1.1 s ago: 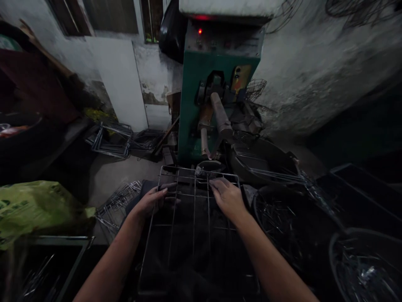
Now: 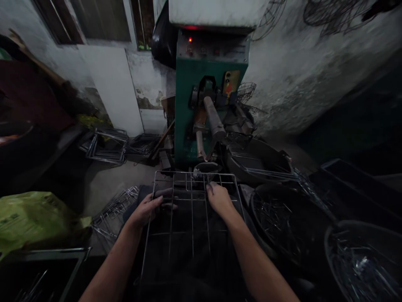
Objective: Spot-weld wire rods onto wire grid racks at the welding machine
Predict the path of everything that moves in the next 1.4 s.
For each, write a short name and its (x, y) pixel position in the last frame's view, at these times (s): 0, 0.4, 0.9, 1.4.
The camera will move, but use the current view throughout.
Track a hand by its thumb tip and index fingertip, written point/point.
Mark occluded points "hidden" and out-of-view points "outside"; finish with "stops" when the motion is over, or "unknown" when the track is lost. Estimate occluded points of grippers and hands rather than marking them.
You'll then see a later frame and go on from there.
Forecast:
wire grid rack: (192, 232) (192, 230) (197, 215) (198, 212)
left hand: (163, 198)/(172, 190) (161, 191)/(170, 187) (164, 179)/(174, 178) (167, 178)/(176, 177)
right hand: (208, 186)/(208, 190) (208, 183)/(208, 186) (208, 172)/(208, 175) (208, 171)/(208, 174)

